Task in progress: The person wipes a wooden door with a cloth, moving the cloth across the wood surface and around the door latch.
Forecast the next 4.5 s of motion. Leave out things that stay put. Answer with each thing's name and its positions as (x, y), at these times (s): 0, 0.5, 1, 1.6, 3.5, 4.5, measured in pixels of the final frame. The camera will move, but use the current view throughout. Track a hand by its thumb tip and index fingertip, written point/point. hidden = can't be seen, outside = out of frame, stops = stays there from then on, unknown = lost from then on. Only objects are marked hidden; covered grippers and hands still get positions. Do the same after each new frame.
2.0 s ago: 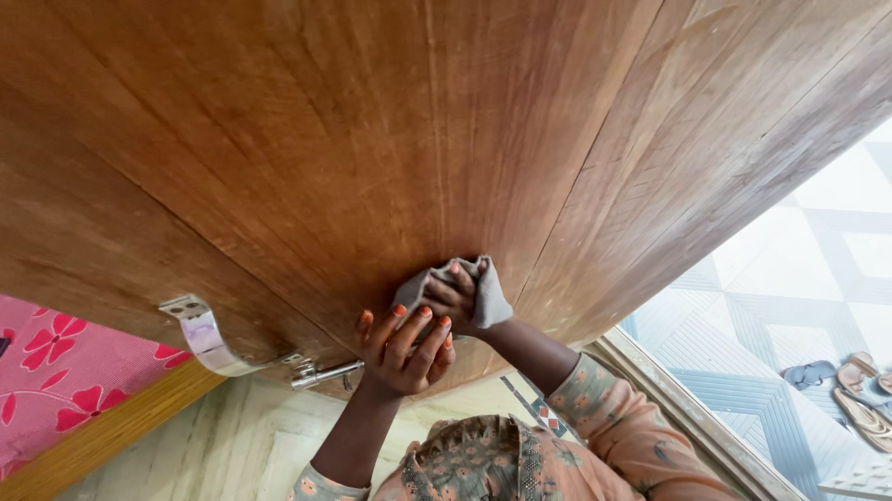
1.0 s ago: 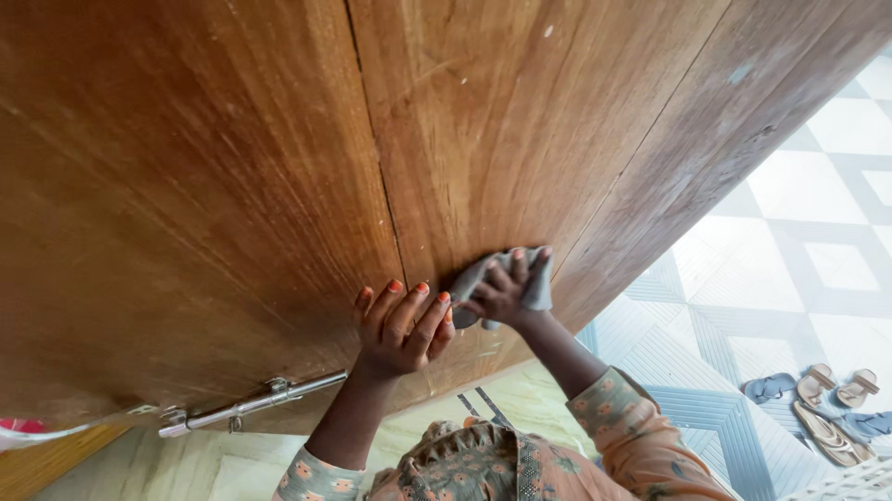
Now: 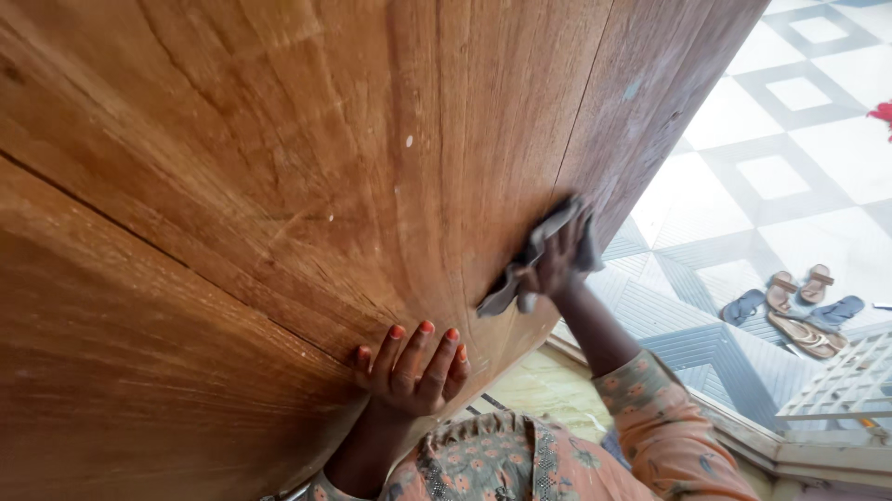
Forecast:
gray cloth: (544, 253) (546, 194) (642, 126) (623, 169) outside outside
left hand: (461, 354)/(454, 332) (472, 321)/(459, 304) (616, 223)/(609, 203) (633, 195)/(629, 174) (616, 184)/(622, 154) (622, 205)/(633, 172)
right hand: (519, 267)/(548, 219) (495, 236)/(534, 156) (604, 162)/(639, 86) (594, 187)/(604, 145) outside outside

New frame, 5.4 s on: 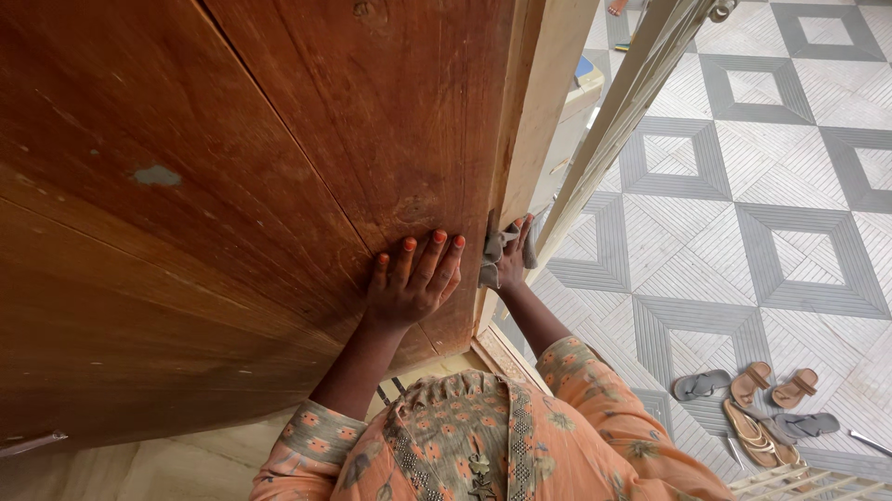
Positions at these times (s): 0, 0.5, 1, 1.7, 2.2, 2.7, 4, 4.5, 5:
gray cloth: (505, 249) (533, 181) (521, 219) (508, 267) (550, 120) hidden outside (479, 235) (459, 282)
left hand: (457, 261)/(460, 238) (458, 264)/(461, 241) (458, 264)/(461, 242) (460, 262)/(462, 238) (457, 264)/(459, 241) (457, 270)/(459, 245) (413, 273)/(399, 256) (417, 276)/(409, 259) (414, 281)/(405, 266)
right hand: (469, 255)/(488, 228) (476, 202)/(504, 169) (467, 222)/(482, 193) (477, 270)/(489, 250) (514, 123)/(531, 109) unknown

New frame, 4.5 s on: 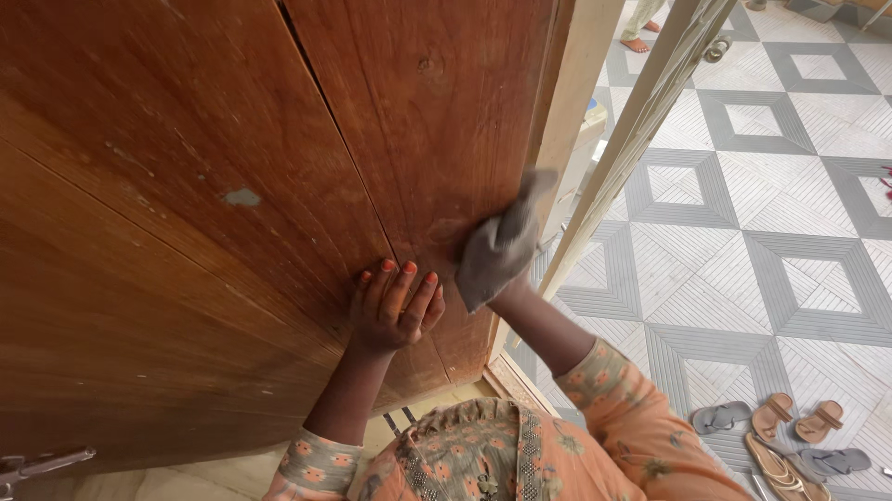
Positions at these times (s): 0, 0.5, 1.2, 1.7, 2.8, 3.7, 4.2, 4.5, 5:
gray cloth: (499, 250) (476, 297) (367, 213) (413, 248) (295, 330) (195, 357) outside outside (195, 369)
left hand: (440, 290)/(434, 273) (438, 295)/(431, 279) (367, 348)/(334, 326) (377, 317)/(359, 285) (146, 380)/(104, 361) (46, 407)/(0, 387) (119, 385)/(68, 375) (123, 402)/(54, 386) (59, 442)/(19, 394)
right hand: (464, 259)/(473, 241) (451, 312)/(461, 273) (326, 272)/(297, 221) (358, 280)/(372, 237) (261, 353)/(234, 322) (158, 378)/(119, 361) outside outside (168, 387)/(123, 364)

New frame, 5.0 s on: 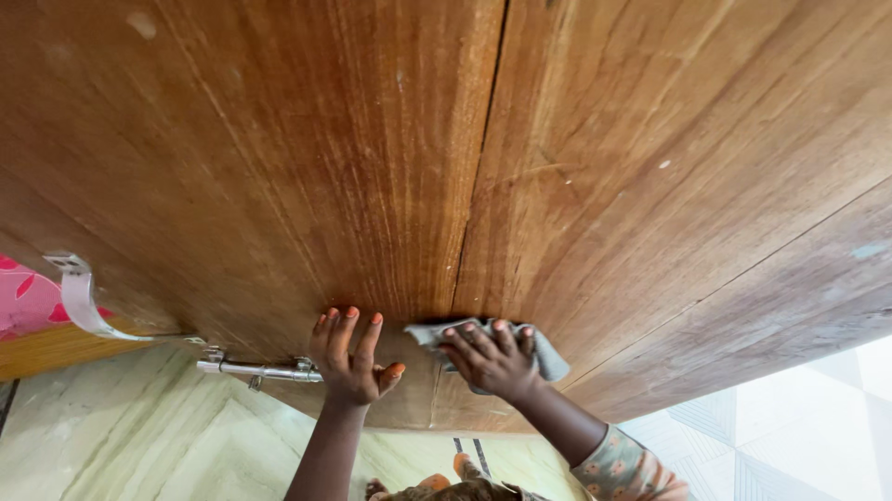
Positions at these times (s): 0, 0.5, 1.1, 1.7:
gray cloth: (491, 351) (583, 193) (391, 324) (395, 181)
left hand: (396, 370)/(374, 316) (354, 359)/(344, 308) (295, 364)/(290, 333) (288, 338)/(277, 316)
right hand: (443, 354)/(448, 323) (522, 199)/(621, 150) (338, 338)/(328, 305) (320, 163)/(417, 74)

